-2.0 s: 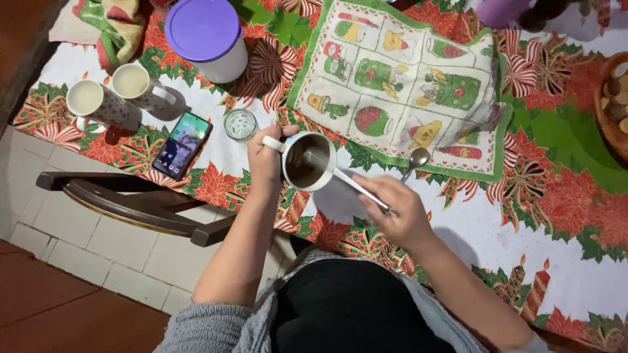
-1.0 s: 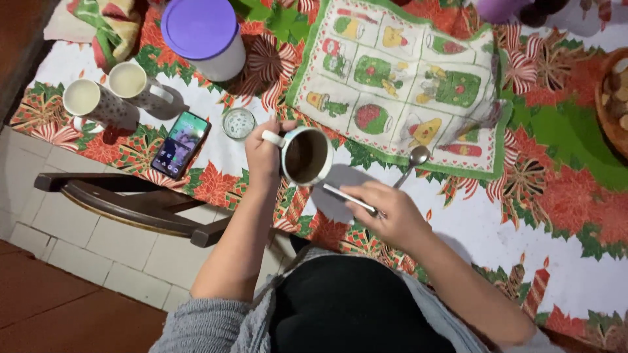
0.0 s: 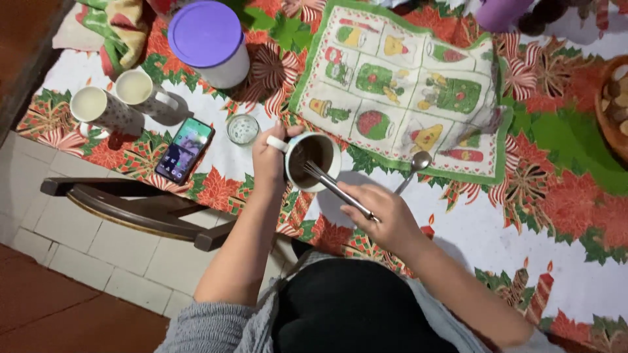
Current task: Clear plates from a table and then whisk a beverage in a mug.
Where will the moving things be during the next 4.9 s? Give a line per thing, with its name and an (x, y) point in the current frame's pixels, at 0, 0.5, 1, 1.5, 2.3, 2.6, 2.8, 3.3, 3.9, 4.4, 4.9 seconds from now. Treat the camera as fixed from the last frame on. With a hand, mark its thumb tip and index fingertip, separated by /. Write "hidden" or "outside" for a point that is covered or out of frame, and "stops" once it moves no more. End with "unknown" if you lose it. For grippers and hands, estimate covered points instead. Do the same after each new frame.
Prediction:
small metal whisk: (338, 190) (344, 187) (329, 198) (328, 200) (335, 188) (328, 199) (342, 177) (346, 181) (346, 180) (352, 189) (356, 165)
left hand: (276, 122)/(297, 130) (270, 124)/(292, 133) (268, 125)/(288, 132) (275, 128)/(294, 135) (276, 128)/(294, 135) (276, 127)/(294, 134) (271, 128)/(290, 133) (271, 128)/(290, 136) (279, 126)/(297, 133) (283, 123)/(300, 131) (291, 110)/(310, 119)
right hand: (344, 211)/(341, 186) (358, 208)/(351, 190) (344, 222)/(335, 200) (338, 223)/(330, 201) (344, 212)/(344, 198) (337, 224)/(327, 203) (352, 203)/(347, 183) (357, 204)/(350, 185) (352, 202)/(349, 182) (360, 207)/(352, 193) (355, 168)/(356, 170)

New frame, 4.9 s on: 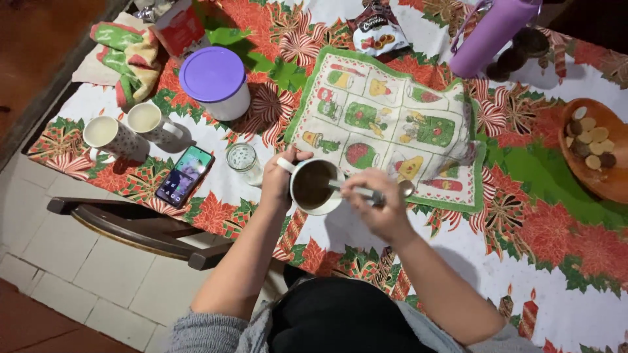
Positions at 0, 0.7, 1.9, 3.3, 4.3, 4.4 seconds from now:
white mug with dark drink: (316, 186) (312, 186) (316, 187) (317, 193) (327, 200) (330, 202)
small metal whisk: (346, 188) (344, 207) (347, 216) (348, 214) (367, 198) (360, 207)
left hand: (290, 148)/(306, 156) (283, 149)/(301, 157) (284, 147)/(304, 156) (290, 151)/(310, 162) (300, 158)/(317, 167) (308, 159)/(324, 168)
right hand: (346, 191)/(346, 193) (348, 209)/(345, 219) (349, 221)/(350, 227) (350, 209)/(357, 225) (373, 184)/(374, 205) (363, 206)/(361, 216)

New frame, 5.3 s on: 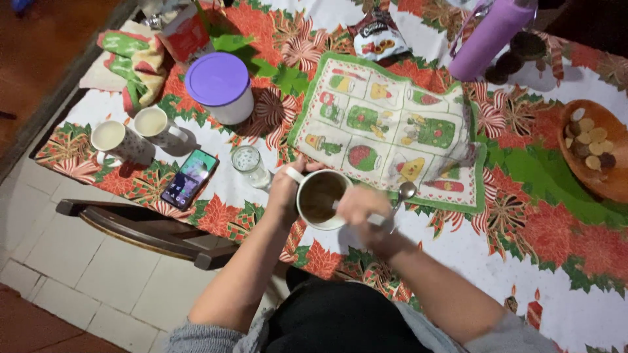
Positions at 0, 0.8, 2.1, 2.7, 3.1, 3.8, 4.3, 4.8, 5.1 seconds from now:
white mug with dark drink: (325, 199) (324, 197) (317, 187) (315, 188) (323, 199) (317, 197) (318, 197) (317, 198) (320, 202)
small metal whisk: (352, 212) (366, 194) (352, 215) (353, 214) (369, 196) (353, 217) (349, 228) (349, 227) (356, 226)
left hand: (298, 156)/(317, 166) (291, 158)/(313, 166) (284, 145)/(304, 154) (281, 147)/(299, 156) (294, 155)/(313, 166) (288, 156)/(305, 164) (288, 159)/(306, 166) (286, 160)/(305, 169) (290, 164)/(308, 172)
right hand: (355, 209)/(356, 222) (363, 186)/(366, 201) (350, 215)/(355, 227) (356, 220)/(358, 225) (366, 187)/(367, 204) (353, 215)/(360, 226) (348, 234)/(349, 237) (351, 235)/(350, 239) (352, 231)/(354, 236)

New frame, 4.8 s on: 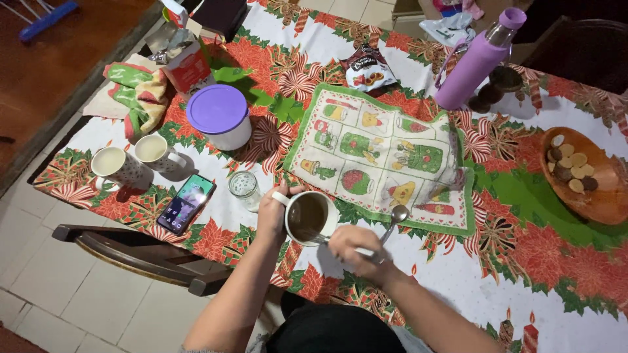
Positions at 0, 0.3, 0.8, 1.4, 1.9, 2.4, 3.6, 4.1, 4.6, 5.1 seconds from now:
small metal whisk: (341, 245) (349, 244) (347, 247) (350, 240) (346, 241) (347, 239) (348, 242) (345, 243) (350, 233) (347, 237)
right hand: (343, 252)/(343, 256) (345, 249)/(347, 254) (341, 252)/(337, 252) (338, 241)/(337, 240) (336, 243)/(338, 244) (336, 240)/(338, 242) (343, 244)/(341, 250) (336, 250)/(334, 248) (346, 237)/(348, 245) (340, 239)/(335, 244)

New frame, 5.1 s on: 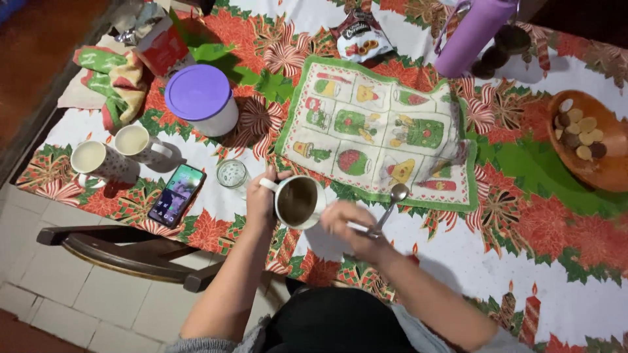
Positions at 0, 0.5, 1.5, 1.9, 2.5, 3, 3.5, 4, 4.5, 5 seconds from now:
small metal whisk: (342, 223) (343, 221) (338, 217) (324, 232) (344, 217) (342, 220) (347, 218) (350, 220) (349, 222) (345, 221)
right hand: (335, 226)/(330, 230) (334, 221)/(335, 231) (327, 219)/(331, 226) (311, 238)/(318, 241) (333, 215)/(330, 224) (326, 218)/(335, 227) (333, 217)/(336, 222) (338, 220)/(342, 228) (334, 220)/(340, 224) (335, 228)/(340, 231)

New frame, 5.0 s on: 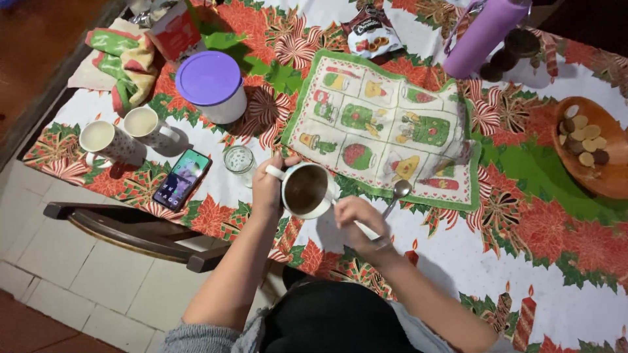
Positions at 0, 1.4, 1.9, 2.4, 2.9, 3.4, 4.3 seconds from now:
small metal whisk: (350, 216) (338, 219) stops
right hand: (340, 222)/(345, 226) (330, 230)/(337, 233) (330, 234)/(336, 238) (328, 232)/(333, 237) (326, 235)/(331, 234) (328, 232)/(328, 234) (322, 231)/(323, 231)

